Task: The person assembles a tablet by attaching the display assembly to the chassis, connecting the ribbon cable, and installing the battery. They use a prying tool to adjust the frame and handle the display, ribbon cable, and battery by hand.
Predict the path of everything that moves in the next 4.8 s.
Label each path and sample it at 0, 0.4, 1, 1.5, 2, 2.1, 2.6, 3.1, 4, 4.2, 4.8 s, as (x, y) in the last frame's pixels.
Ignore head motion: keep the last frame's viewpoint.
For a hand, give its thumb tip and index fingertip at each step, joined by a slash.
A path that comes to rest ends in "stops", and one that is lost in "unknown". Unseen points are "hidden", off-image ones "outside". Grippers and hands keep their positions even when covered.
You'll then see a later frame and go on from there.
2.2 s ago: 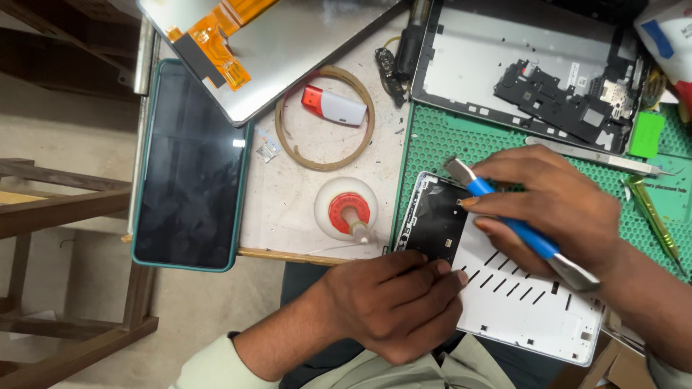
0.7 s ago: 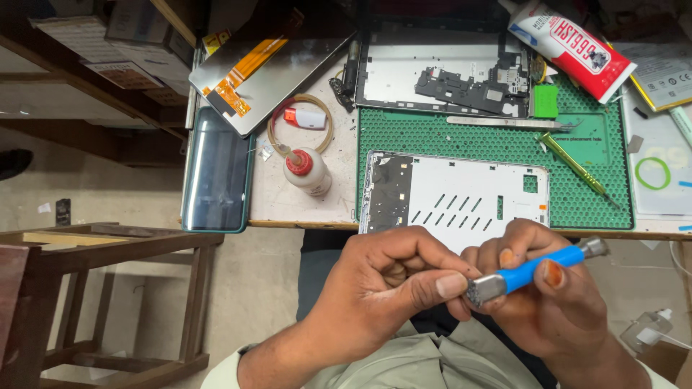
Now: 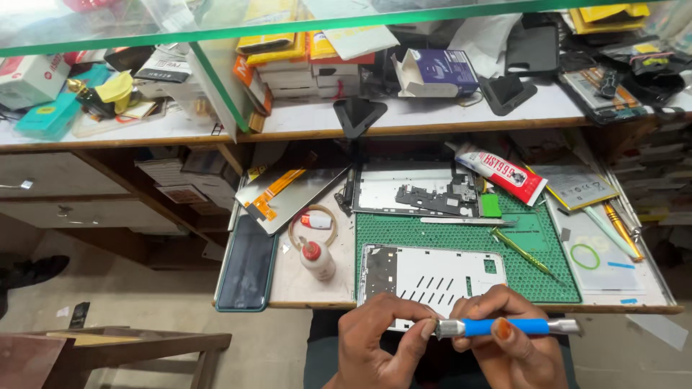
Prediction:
blue-handled metal prying tool: (506, 327) (529, 336) (542, 351) (545, 352) (525, 362) (520, 365) (499, 369) (514, 378) (511, 375) (505, 379) outside
left hand: (431, 318)/(426, 314) (415, 330)/(423, 336) (462, 368)/(459, 353) (388, 358)/(390, 371) (381, 360)/(386, 366) (372, 372)/(386, 355) (412, 373)/(413, 360) (421, 364)/outside (424, 360)/(430, 364) (436, 375)/(429, 367) (426, 370)/(419, 373)
right hand: (504, 319)/(477, 318) (522, 334)/(493, 320) (519, 345)/(500, 328) (520, 342)/(506, 322) (495, 357)/(484, 338) (492, 354)/(483, 336) (467, 358)/(464, 341) (481, 371)/(472, 351) (482, 367)/(472, 350) (477, 370)/(470, 353) outside/(454, 374)

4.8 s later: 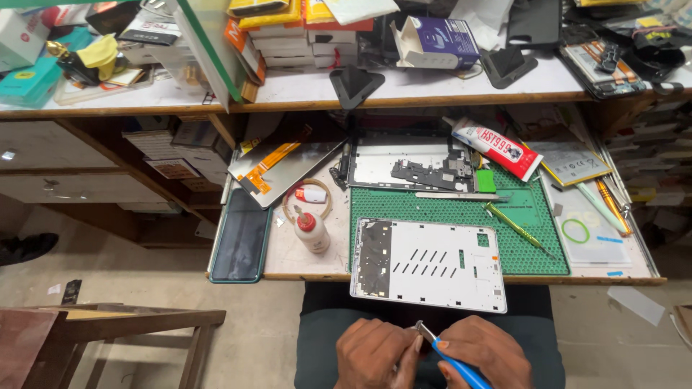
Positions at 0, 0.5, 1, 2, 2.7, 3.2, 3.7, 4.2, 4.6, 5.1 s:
blue-handled metal prying tool: (458, 365) (567, 232) (544, 202) (548, 221) stops
white tablet frame with black strip: (427, 265) (427, 265) (427, 265) (437, 315) (422, 388) (428, 388) (446, 363) (445, 363) (451, 364) outside
left hand: (418, 335)/(411, 338) (419, 346)/(417, 349) (412, 344)/(419, 331) (372, 344)/(380, 313) (343, 289)/(380, 266) (393, 291)/(450, 296) outside/(409, 318) outside/(432, 340) outside/(437, 349) (385, 289)/(428, 283)
right hand: (433, 353)/(444, 338) (544, 236)/(581, 251) (512, 227)/(523, 222) (522, 301)/(492, 264) (540, 370)/(523, 344) (461, 325)/(469, 291) (456, 310)/(455, 289) (455, 306)/(463, 295) (456, 313)/(469, 301) (502, 310)/(519, 332)

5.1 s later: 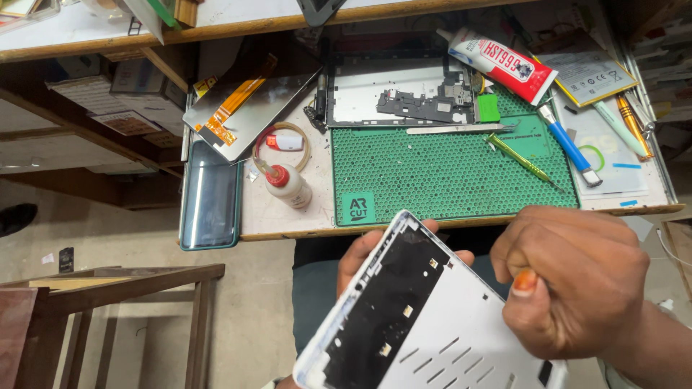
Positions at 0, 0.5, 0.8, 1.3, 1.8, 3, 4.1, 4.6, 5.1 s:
white tablet frame with black strip: (432, 346) (443, 330) (446, 329) (459, 324) (458, 331) (438, 331) (469, 343) (481, 347) (482, 347)
left hand: (378, 236)/(425, 226) (385, 267)/(419, 231) (448, 381)/(409, 252) outside/(447, 301) outside/(432, 294) (322, 286)/(429, 201) (345, 322)/(468, 236) (379, 301)/(481, 292) (380, 301)/(498, 274)
right hand: (512, 255)/(531, 277) (441, 247)/(443, 221) (439, 249)/(447, 234) (459, 271)/(474, 261) (441, 262)/(462, 244) (520, 236)/(523, 232) (478, 262)/(470, 234) (483, 370)/(407, 266) (508, 359)/(429, 255)

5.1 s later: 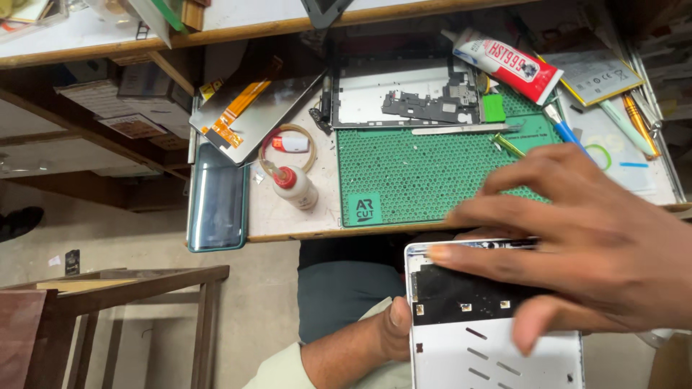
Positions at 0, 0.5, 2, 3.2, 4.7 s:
white tablet frame with black strip: (493, 346) (499, 348) (518, 351) (527, 348) (525, 342)
left hand: (389, 300)/(507, 273) (394, 313)/(526, 288) (451, 274)/(568, 284) (420, 311)/(558, 291) (433, 294)/(513, 306)
right hand: (521, 357)/(439, 253) (498, 309)/(453, 256) (505, 293)/(453, 249) (502, 286)/(470, 247) (493, 278)/(462, 250)

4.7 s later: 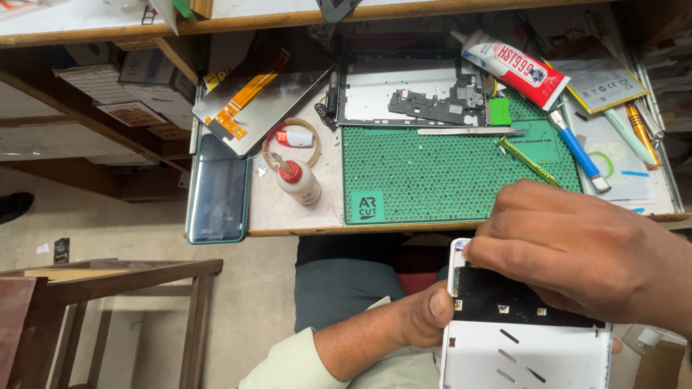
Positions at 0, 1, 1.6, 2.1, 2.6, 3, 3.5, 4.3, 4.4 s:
white tablet frame with black strip: (526, 346) (516, 345) (513, 348) (514, 353) (510, 351) (467, 345) (463, 346) (481, 349) (482, 349)
left hand: (434, 295)/(512, 310) (433, 309)/(526, 281) (447, 333)/(532, 268) (442, 338)/(523, 274) (427, 342)/(535, 251) (381, 309)/(494, 216) (354, 285)/(491, 230) (366, 299)/(505, 228) (368, 301)/(514, 231)
right hand: (497, 281)/(468, 252) (502, 284)/(483, 244) (487, 279)/(492, 250) (479, 273)/(501, 252) (516, 305)/(540, 271) (644, 262)/(628, 228) (568, 256)/(561, 236) (521, 254)/(519, 236) (515, 252)/(520, 237)

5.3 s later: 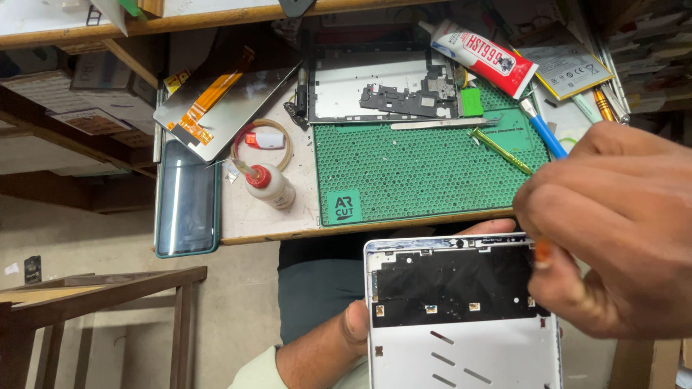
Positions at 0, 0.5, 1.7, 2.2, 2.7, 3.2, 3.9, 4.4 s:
white tablet frame with black strip: (463, 346) (468, 343) (459, 309) (459, 310) (459, 328) (450, 337) (424, 207) (404, 198)
left hand: (342, 314)/(499, 234) (350, 311)/(486, 258) (366, 284)/(445, 263) (360, 282)/(448, 257) (342, 308)/(484, 227) (324, 321)/(483, 219) (391, 267)/(323, 179) (371, 232)/(335, 175)
right hand: (529, 242)/(538, 235) (477, 255)/(473, 229) (483, 262)/(495, 243) (480, 246)/(488, 232) (519, 240)/(521, 224) (548, 231)/(552, 209) (602, 206)/(589, 233) (539, 176)/(536, 177)

